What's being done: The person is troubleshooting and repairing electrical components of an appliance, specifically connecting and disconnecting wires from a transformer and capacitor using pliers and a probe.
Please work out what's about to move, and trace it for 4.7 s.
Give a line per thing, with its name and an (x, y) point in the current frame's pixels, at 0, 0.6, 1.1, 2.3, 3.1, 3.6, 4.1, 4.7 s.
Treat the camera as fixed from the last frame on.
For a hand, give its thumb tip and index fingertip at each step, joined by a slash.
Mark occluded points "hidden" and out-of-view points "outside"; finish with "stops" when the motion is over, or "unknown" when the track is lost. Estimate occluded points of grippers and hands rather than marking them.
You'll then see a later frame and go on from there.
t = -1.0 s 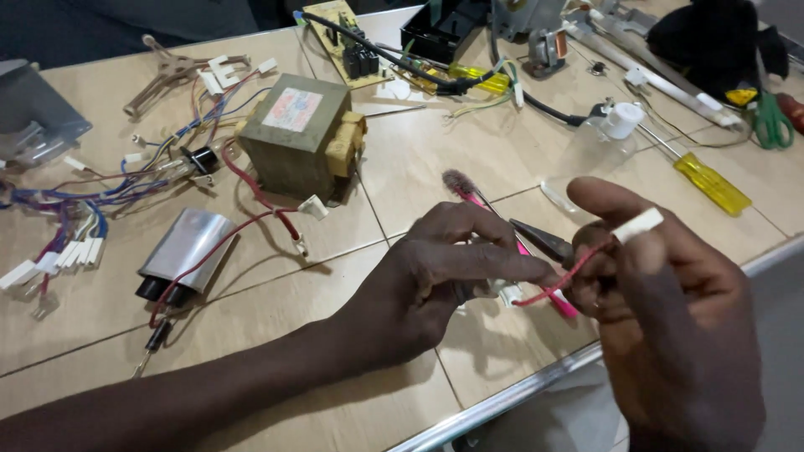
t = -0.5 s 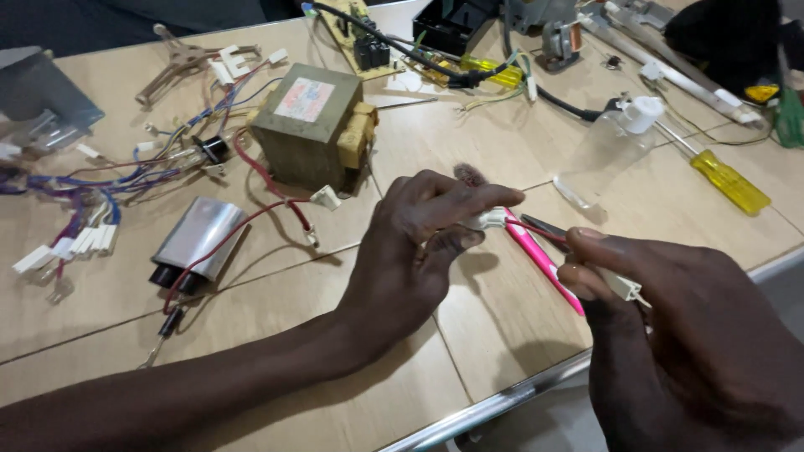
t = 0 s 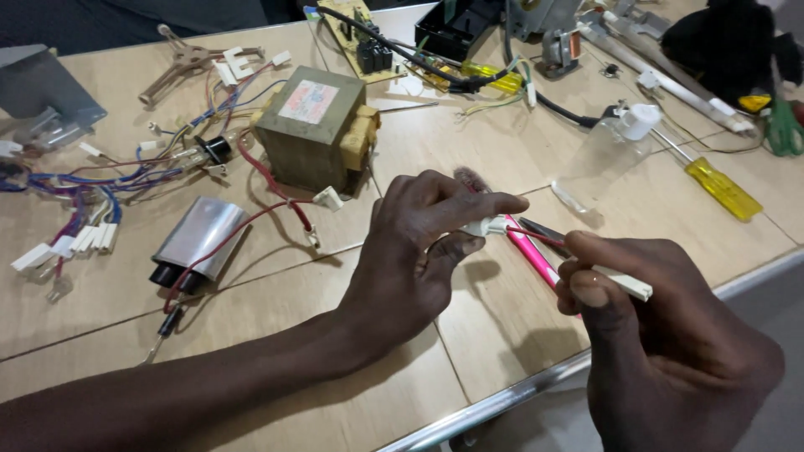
red wire with white connectors: (553, 242) (561, 263) (569, 267) (538, 271) (511, 264) (502, 230) (517, 228) (518, 263)
black needle-nose pliers: (545, 232) (545, 232) (545, 232) (545, 232) (545, 232) (593, 260) (640, 265) (568, 362)
left hand: (460, 246)/(523, 197) (529, 278)/(538, 260) (521, 278)/(553, 255) (527, 258)/(537, 283) (493, 251)/(519, 276) (484, 228)/(490, 242) (483, 230)/(504, 221) (488, 237)/(515, 243)
right hand: (583, 264)/(583, 240) (640, 259)/(576, 247) (609, 263)/(590, 253) (533, 289)/(546, 266) (494, 273)/(530, 242) (610, 284)/(596, 245) (650, 300)/(615, 290) (593, 385)/(527, 374)

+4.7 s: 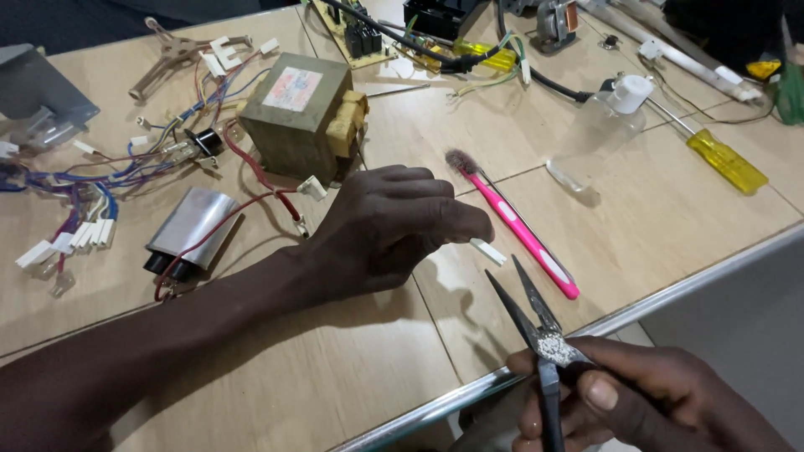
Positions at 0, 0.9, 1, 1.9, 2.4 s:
red wire with white connectors: (487, 251) (505, 270) (522, 248) (480, 215) (489, 231)
black needle-nose pliers: (551, 348) (635, 408) (644, 414) (529, 305) (530, 308)
left hand: (455, 226)/(487, 231) (485, 248)/(498, 248) (496, 245)/(492, 250) (418, 222)/(458, 259) (463, 233)/(449, 272)

